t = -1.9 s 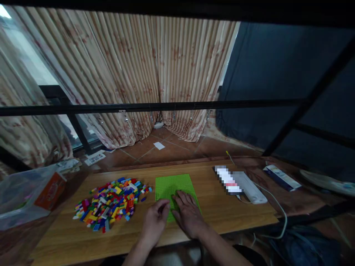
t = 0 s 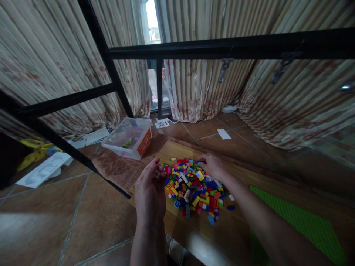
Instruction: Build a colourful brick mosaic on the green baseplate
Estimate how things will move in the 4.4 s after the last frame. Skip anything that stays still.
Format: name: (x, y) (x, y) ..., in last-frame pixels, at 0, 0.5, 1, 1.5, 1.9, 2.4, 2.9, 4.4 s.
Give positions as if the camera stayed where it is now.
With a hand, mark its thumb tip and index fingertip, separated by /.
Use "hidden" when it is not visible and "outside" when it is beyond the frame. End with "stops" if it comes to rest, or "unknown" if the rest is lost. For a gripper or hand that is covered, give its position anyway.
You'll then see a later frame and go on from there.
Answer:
blue brick: (201, 161) (234, 164) (303, 216) (315, 232) (294, 226) (282, 226) stops
left hand: (158, 163)/(157, 160) (178, 163)/(178, 161) (274, 222)/(270, 207) (279, 244)/(274, 220) (280, 256)/(274, 230) (286, 265)/(272, 237) (265, 231)/(269, 231) (272, 239)/(269, 221)
right hand: (199, 162)/(197, 161) (239, 163)/(231, 162) (311, 221)/(297, 211) (325, 241)/(309, 227) (303, 233)/(290, 221) (287, 231)/(275, 220) (284, 229)/(273, 221) (281, 228)/(269, 220)

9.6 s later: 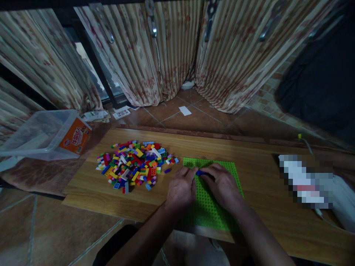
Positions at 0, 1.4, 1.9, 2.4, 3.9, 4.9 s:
left hand: (194, 180)/(198, 169) (198, 179)/(201, 167) (196, 172)/(201, 166) (197, 171)/(199, 162) (197, 175)/(203, 169) (201, 183)/(199, 167)
right hand: (203, 174)/(198, 174) (213, 170)/(206, 168) (209, 171)/(200, 170) (210, 172)/(201, 167) (208, 175)/(204, 170) (205, 177)/(203, 175)

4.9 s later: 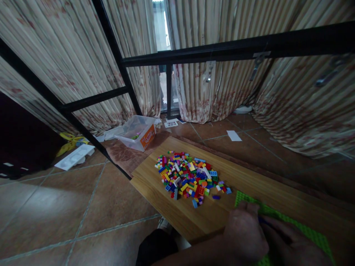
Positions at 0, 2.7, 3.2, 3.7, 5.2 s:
yellow brick: hidden hidden hidden (253, 202) (279, 225)
blue brick: hidden hidden hidden (242, 196) (248, 203)
left hand: (262, 232)/(260, 209) (167, 173)/(165, 169) (167, 172)/(164, 172) (255, 209)/(246, 207) (255, 211)/(253, 209)

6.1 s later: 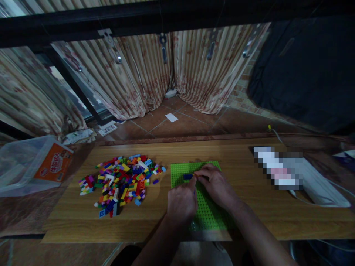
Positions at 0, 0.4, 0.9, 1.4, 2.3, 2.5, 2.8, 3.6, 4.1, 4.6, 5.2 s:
blue brick: hidden hidden (189, 186) (188, 178) (213, 163) (211, 166) (210, 169) (208, 173) stops
left hand: (194, 189)/(196, 178) (194, 192)/(194, 178) (195, 183)/(193, 173) (181, 168)/(192, 170) (180, 173)/(181, 168) (183, 175)/(184, 169) (183, 177)/(184, 170) (183, 178)/(184, 170) (178, 176)/(181, 169) (140, 180)/(144, 172) (143, 173)/(143, 168)
right hand: (198, 176)/(193, 177) (198, 176)/(193, 175) (199, 178)/(195, 173) (195, 178)/(191, 173) (213, 166)/(211, 160) (211, 169)/(208, 164) (210, 170)/(207, 167) (208, 173)/(205, 172) (208, 177)/(208, 172) (208, 176)/(208, 173) (208, 173)/(208, 169)

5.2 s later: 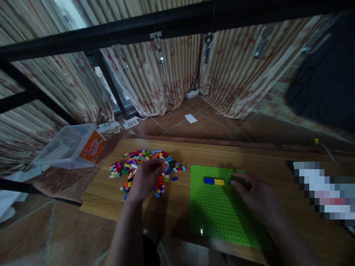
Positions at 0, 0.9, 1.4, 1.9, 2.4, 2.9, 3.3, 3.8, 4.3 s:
small red brick: hidden (218, 185) (217, 186) (219, 187) (198, 195) (182, 192) (181, 181) stops
small lime green brick: hidden (210, 178) (211, 185) (212, 186) (192, 191) (207, 186) (219, 182) (236, 176) (237, 178)
small orange brick: hidden hidden hidden (206, 191) (185, 172) (176, 172) (187, 176) (202, 182) (207, 185)
left hand: (167, 167)/(166, 163) (214, 182)/(212, 179) (212, 183)/(209, 180) (210, 186)/(206, 186) (187, 173)/(187, 170) (175, 173)/(179, 167) (174, 171)/(177, 165) (202, 183)/(207, 184) (204, 186)/(209, 185)
right hand: (233, 181)/(233, 176) (211, 190)/(209, 179) (207, 190)/(205, 177) (209, 191)/(206, 182) (192, 196)/(188, 187) (182, 190)/(177, 179) (194, 181)/(189, 176) (230, 174)/(226, 171) (233, 176)/(228, 174)

